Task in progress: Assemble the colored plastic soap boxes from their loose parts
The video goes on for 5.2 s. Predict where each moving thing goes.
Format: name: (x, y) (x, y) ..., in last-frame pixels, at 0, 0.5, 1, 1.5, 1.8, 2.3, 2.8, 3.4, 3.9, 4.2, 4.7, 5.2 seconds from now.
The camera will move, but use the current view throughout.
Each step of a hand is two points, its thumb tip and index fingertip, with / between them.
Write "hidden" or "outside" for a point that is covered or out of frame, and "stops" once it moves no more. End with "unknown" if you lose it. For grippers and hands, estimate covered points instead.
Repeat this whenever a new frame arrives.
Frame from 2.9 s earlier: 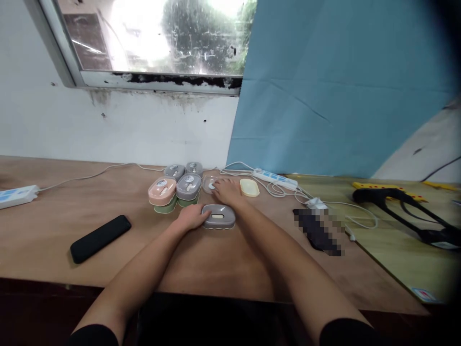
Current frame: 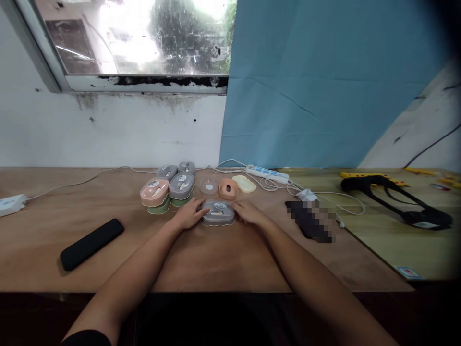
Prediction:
grey soap box: (218, 216) (215, 213) (216, 212) (215, 211) (214, 210) (215, 210) (212, 216) (206, 208) (206, 204) (205, 203) (204, 196) (203, 188)
clear plastic lid: (218, 209) (216, 207) (216, 206) (216, 206) (215, 204) (215, 204) (211, 208) (206, 202) (206, 197) (206, 196) (205, 188) (203, 181)
clear plastic lid: (209, 186) (209, 186) (209, 186) (209, 186) (209, 186) (209, 186) (215, 188) (224, 193) stops
pink slotted soap box body: (228, 188) (228, 188) (228, 188) (228, 188) (228, 188) (225, 188) (233, 183) (237, 185) stops
left hand: (209, 208)/(207, 199) (209, 217)/(206, 198) (211, 226)/(207, 198) (212, 220)/(208, 197) (211, 220)/(206, 197) (213, 219)/(211, 202) (213, 215)/(209, 209) (212, 207)/(203, 203) (214, 211)/(211, 201) (214, 211)/(210, 204) (217, 212)/(210, 193) (216, 217)/(213, 208)
right hand: (229, 202)/(233, 215) (225, 206)/(233, 216) (225, 206)/(232, 215) (225, 205)/(231, 214) (226, 203)/(229, 210) (225, 187)/(227, 183) (221, 195)/(223, 190) (225, 189)/(233, 192) (239, 184)/(244, 182) (237, 187)/(241, 188) stops

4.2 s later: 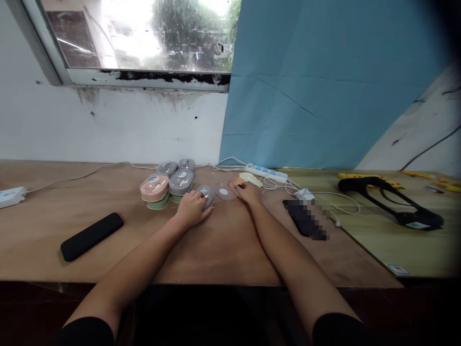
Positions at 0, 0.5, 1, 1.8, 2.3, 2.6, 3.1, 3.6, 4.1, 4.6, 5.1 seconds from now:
grey soap box: (205, 198) (204, 191) (203, 183) stops
clear plastic lid: (205, 192) (204, 184) (203, 178) stops
pink slotted soap box body: (238, 184) (238, 183) (236, 184) (239, 188) (239, 188) (239, 188) (238, 187) (236, 187) (237, 187) (221, 186) (213, 196)
cream soap box tray: (251, 179) (251, 179) (251, 179) (253, 181) (226, 175) (215, 194) (217, 216) (215, 215) (215, 216) (214, 221) (214, 221)
left hand: (213, 208)/(210, 201) (216, 209)/(210, 190) (215, 214)/(212, 205) (213, 214)/(209, 202) (208, 201)/(199, 179) (202, 195)/(196, 183) (205, 205)/(205, 205) (200, 212)/(210, 203) (209, 210)/(210, 202) (205, 200)/(196, 178) (201, 194)/(196, 181)
right hand: (236, 186)/(241, 187) (233, 185)/(240, 187) (233, 185)/(240, 187) (256, 190)/(256, 190) (239, 191)/(240, 184) (227, 198)/(229, 201) (225, 195)/(232, 204) (239, 191)/(239, 191) (238, 194)/(241, 197) (238, 185)/(240, 193) (224, 194)/(227, 188)

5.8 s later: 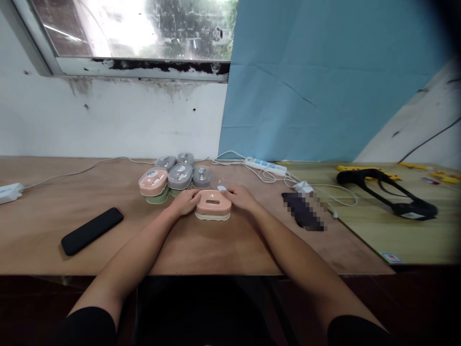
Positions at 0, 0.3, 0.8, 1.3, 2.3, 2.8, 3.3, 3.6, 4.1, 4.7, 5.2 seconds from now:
clear plastic lid: (222, 186) (222, 186) (222, 186) (221, 186) (235, 179) (217, 187) (214, 194) (214, 199) (213, 200) (213, 201) (223, 188)
pink slotted soap box body: (213, 203) (214, 205) (214, 206) (214, 207) (215, 207) (214, 207) (214, 207) (214, 207) (214, 207) (215, 208) (224, 194)
cream soap box tray: (212, 217) (212, 217) (214, 217) (214, 217) (214, 217) (214, 217) (214, 217) (214, 217) (214, 217) (214, 217) (226, 204)
left hand: (202, 195)/(206, 193) (200, 199)/(205, 194) (202, 201)/(204, 199) (206, 201)/(205, 199) (207, 199)/(205, 195) (203, 192)/(200, 178) (204, 193)/(202, 185) (205, 196)/(202, 197) (205, 195)/(204, 198) (204, 192)/(205, 195) (209, 203)/(206, 196)
right hand: (222, 191)/(228, 201) (221, 193)/(228, 203) (220, 196)/(225, 203) (225, 189)/(227, 190) (235, 181)/(241, 179) (232, 180)/(229, 179) (224, 184)/(222, 190) (222, 190)/(225, 199) (222, 192)/(226, 201) (219, 197)/(215, 192) (229, 185)/(229, 185)

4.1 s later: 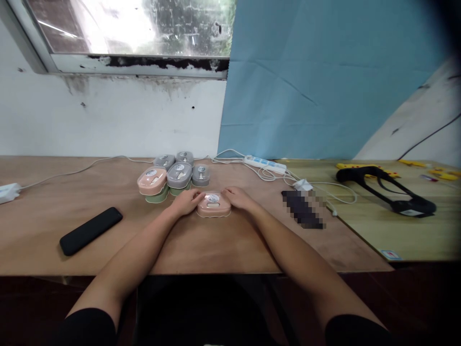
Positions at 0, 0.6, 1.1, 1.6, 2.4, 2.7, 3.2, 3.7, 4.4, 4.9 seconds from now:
clear plastic lid: (212, 199) (213, 200) (223, 187) (218, 181) (220, 171) (220, 171) (220, 171) (220, 171) (219, 172) (225, 183)
pink slotted soap box body: (214, 206) (214, 207) (224, 193) (217, 187) (220, 176) (220, 176) (220, 176) (220, 176) (219, 176) (224, 190)
cream soap box tray: (214, 215) (214, 216) (225, 203) (216, 197) hidden hidden hidden hidden hidden hidden
left hand: (205, 194)/(203, 197) (203, 191)/(205, 194) (208, 202)/(205, 194) (208, 204)/(207, 197) stops
right hand: (222, 190)/(226, 199) (218, 196)/(214, 190) (228, 184)/(228, 184) (223, 189)/(225, 176) (221, 194)/(220, 185) (221, 196)/(220, 192) (220, 195)/(219, 190) (218, 197)/(217, 196) (225, 181)/(228, 171) (222, 184)/(227, 170)

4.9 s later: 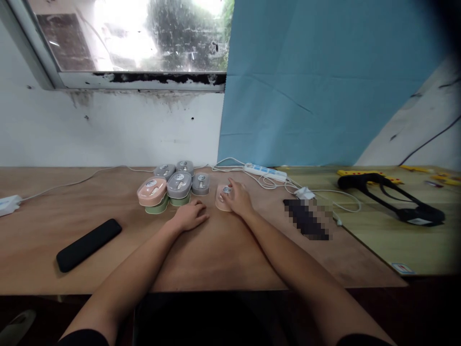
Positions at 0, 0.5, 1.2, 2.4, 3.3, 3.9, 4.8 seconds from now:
clear plastic lid: (225, 192) (214, 197) (212, 208) hidden (221, 182) stops
pink slotted soap box body: (224, 199) (213, 203) (212, 218) (214, 214) (213, 214) (209, 205) (209, 198)
cream soap box tray: hidden hidden (213, 227) (216, 227) (215, 227) (214, 219) (212, 207)
left hand: (208, 217)/(206, 209) (206, 206)/(203, 193) (205, 204)/(206, 198) (212, 219)/(210, 202) (212, 226)/(211, 203) (211, 211)/(202, 197) (210, 209)/(206, 200)
right hand: (222, 193)/(227, 179) (212, 213)/(211, 195) (212, 219)/(205, 202) unknown

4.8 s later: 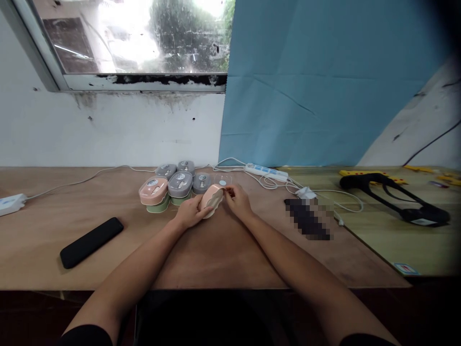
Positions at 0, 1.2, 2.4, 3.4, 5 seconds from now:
pink slotted soap box body: (210, 197) (211, 199) (208, 201) (209, 201) (229, 185)
cream soap box tray: (213, 207) (210, 208) (252, 182) (241, 186) hidden
left hand: (212, 208)/(207, 199) (207, 201)/(201, 209) (202, 196)/(196, 206) (202, 196)/(196, 207) (202, 198)/(204, 205)
right hand: (226, 191)/(224, 190) (227, 196)/(228, 197) (249, 186)/(248, 186) (238, 187)/(237, 191) (242, 186)/(239, 186)

